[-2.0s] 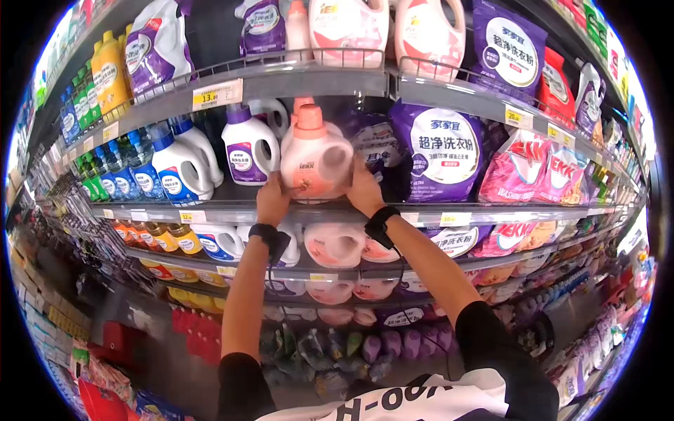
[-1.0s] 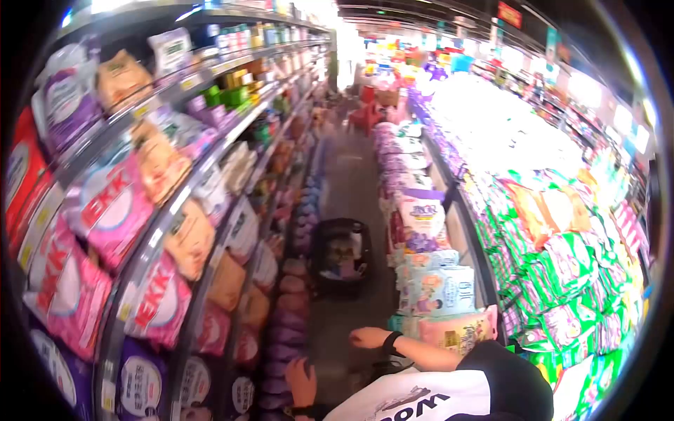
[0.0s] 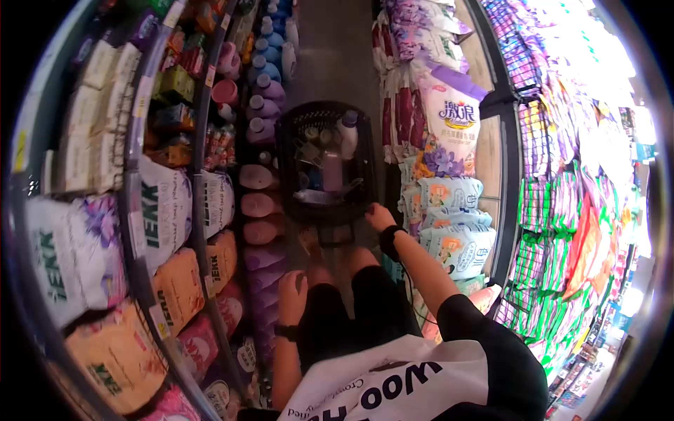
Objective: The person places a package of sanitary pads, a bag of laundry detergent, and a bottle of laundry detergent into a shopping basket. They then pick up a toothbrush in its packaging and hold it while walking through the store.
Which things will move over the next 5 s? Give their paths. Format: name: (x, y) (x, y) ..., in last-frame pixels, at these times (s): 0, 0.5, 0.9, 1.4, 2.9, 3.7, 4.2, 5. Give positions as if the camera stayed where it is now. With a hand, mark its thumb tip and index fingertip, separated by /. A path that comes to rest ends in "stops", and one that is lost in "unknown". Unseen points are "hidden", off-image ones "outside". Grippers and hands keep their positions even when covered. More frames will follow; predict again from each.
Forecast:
white detergent bottle with purple cap: (348, 136) (346, 134) (339, 136) (313, 273) outside outside outside outside
left hand: (304, 277)/(301, 271) (330, 225)/(330, 226) (335, 231)/(336, 231) (297, 324)/(297, 316) outside outside outside outside
right hand: (365, 211)/(369, 206) (341, 145)/(355, 143) (336, 143)/(343, 140) (329, 248)/(330, 255) outside outside unknown

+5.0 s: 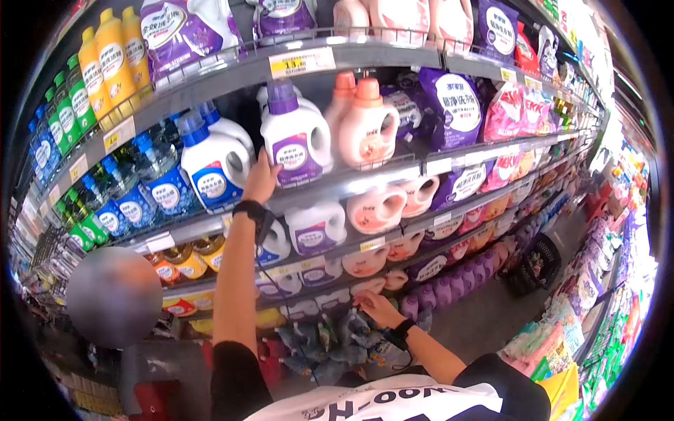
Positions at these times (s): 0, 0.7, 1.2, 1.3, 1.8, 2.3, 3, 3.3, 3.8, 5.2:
dark toothbrush in rounded clear package: hidden hidden hidden hidden hidden (560, 245) (535, 263) (550, 246) (575, 202) (525, 313)
left hand: (279, 161)/(267, 143) (515, 308)/(520, 293) (538, 301)/(543, 291) (533, 287)/(538, 278) (555, 246)/(556, 242) (551, 252)/(550, 251) (541, 270)/(539, 272) (543, 265)/(538, 269) (568, 207)/(563, 209) (533, 327)/(527, 329)
right hand: (360, 302)/(356, 297) (495, 335)/(492, 334) (538, 333)/(533, 332) (541, 323)/(535, 322) (562, 267)/(558, 269) (560, 273)/(558, 276) (537, 284)/(538, 283) (549, 267)/(548, 264) (579, 217)/(580, 213) (531, 303)/(526, 302)

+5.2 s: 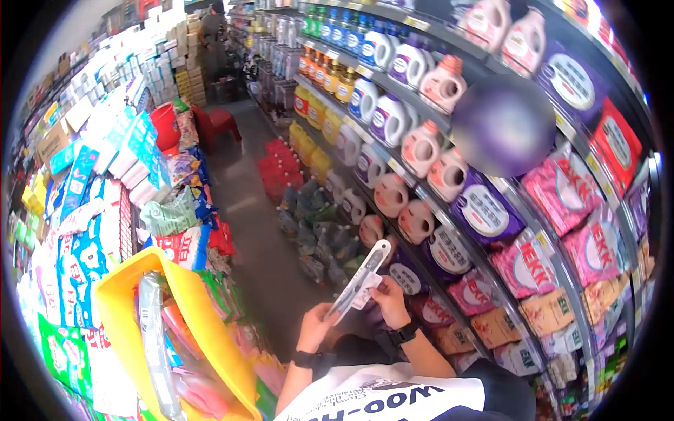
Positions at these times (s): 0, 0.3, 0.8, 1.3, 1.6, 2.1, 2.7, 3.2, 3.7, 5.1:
dark toothbrush in rounded clear package: (358, 282) (316, 238) (275, 160) (232, 109) (229, 103) (235, 72) (242, 62) (236, 62) (230, 66) (238, 55)
left hand: (338, 311)/(337, 306) (308, 263)/(308, 261) (266, 183)/(264, 182) (228, 117)/(228, 118) (223, 112)/(224, 113) (229, 80)/(230, 81) (237, 67)/(237, 69) (232, 64)/(232, 66) (226, 69)/(227, 70) (237, 60)/(238, 59)
right hand: (371, 286)/(372, 280) (330, 236)/(328, 230) (280, 165)/(281, 160) (237, 113)/(239, 111) (232, 106)/(235, 105) (238, 79)/(241, 78) (244, 64)/(247, 65) (239, 64)/(241, 65) (232, 67)/(235, 68) (237, 55)/(239, 56)

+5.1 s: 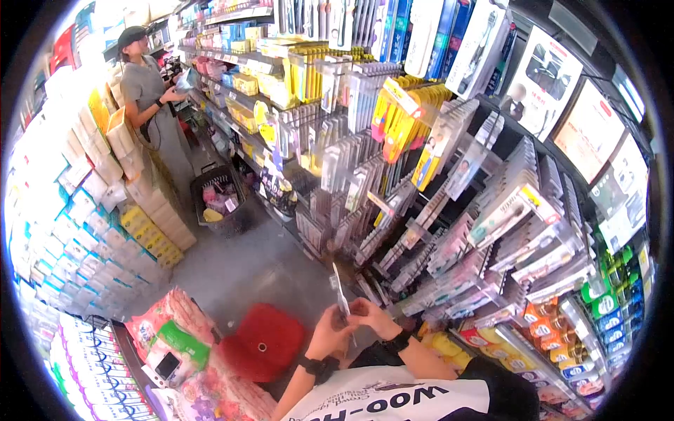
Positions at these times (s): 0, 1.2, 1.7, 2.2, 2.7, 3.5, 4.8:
dark toothbrush in rounded clear package: (342, 300) (339, 245) (315, 196) (346, 200) (359, 220) (362, 224) (485, 344)
left hand: (352, 325)/(341, 304) (349, 266)/(336, 248) (314, 213)/(313, 199) (335, 222)/(343, 204) (339, 242)/(352, 225) (342, 247)/(356, 230) (470, 342)/(474, 333)
right hand: (349, 315)/(350, 308) (344, 257)/(344, 248) (315, 206)/(319, 200) (338, 218)/(348, 210) (344, 234)/(358, 229) (347, 236)/(360, 233) (485, 361)/(482, 359)

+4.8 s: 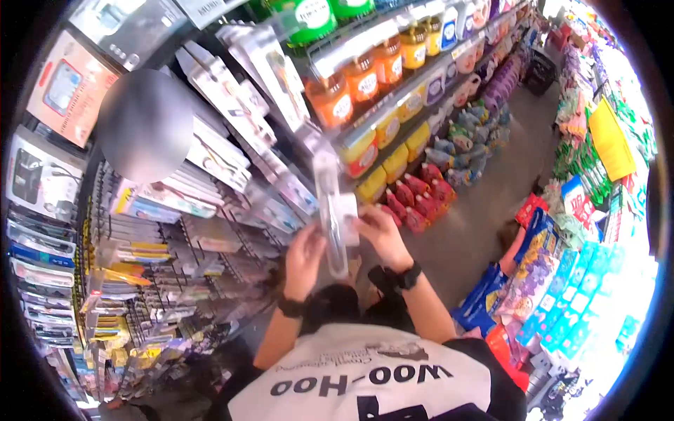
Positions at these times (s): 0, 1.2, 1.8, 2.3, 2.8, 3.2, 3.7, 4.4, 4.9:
dark toothbrush in rounded clear package: (332, 214) (285, 193) (249, 187) (257, 186) (249, 149) (233, 128) (247, 127) (248, 130) (240, 111)
toothbrush in rectangular white package: (229, 97) (229, 97) (222, 100) (239, 110) (301, 126) (309, 133) (317, 135) (308, 134) (303, 130)
left hand: (321, 238)/(316, 223) (289, 213)/(277, 195) (255, 217)/(247, 201) (262, 215)/(253, 200) (257, 180)/(247, 164) (243, 156)/(231, 143) (256, 159)/(245, 144) (257, 158)/(244, 142) (250, 135)/(228, 121)
right hand: (354, 220)/(352, 219) (319, 194)/(311, 169) (244, 128)/(254, 101) (269, 134)/(271, 108) (326, 145)/(330, 117) (334, 152)/(338, 125) (340, 153)/(345, 128) (334, 154)/(337, 129) (330, 151)/(336, 124)

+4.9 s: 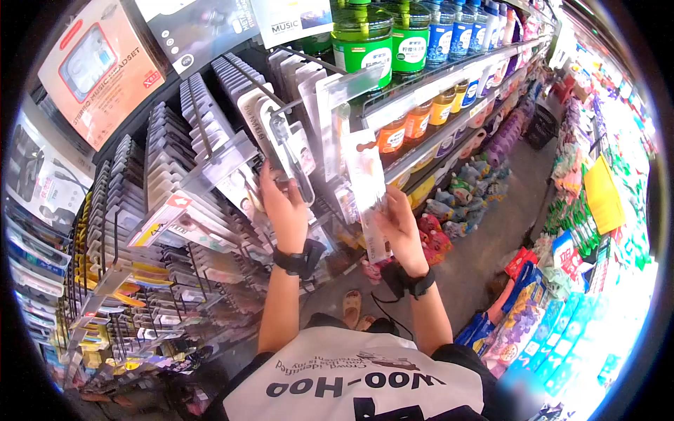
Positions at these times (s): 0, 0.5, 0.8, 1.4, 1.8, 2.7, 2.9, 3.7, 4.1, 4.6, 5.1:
toothbrush in rectangular white package: (369, 196) (360, 205) (362, 217) (369, 273) (364, 306) (291, 345) (305, 343) (322, 378) (293, 392) (252, 410) (248, 409)
left hand: (292, 179)/(270, 159) (289, 181)/(271, 161) (319, 212)/(300, 188) (359, 295)/(356, 286) (359, 320)/(356, 311) (293, 354)/(290, 347) (309, 357)/(304, 349) (335, 385)/(327, 382) (305, 402)/(297, 396) (271, 415)/(264, 412) (266, 414)/(258, 410)
right hand: (377, 213)/(384, 187) (367, 221)/(372, 192) (370, 230)/(376, 200) (372, 284)/(379, 262) (370, 313)/(377, 294) (307, 345)/(308, 328) (322, 344)/(322, 325) (334, 370)/(323, 357) (305, 379)/(295, 366) (267, 398)/(257, 394) (264, 401)/(254, 390)

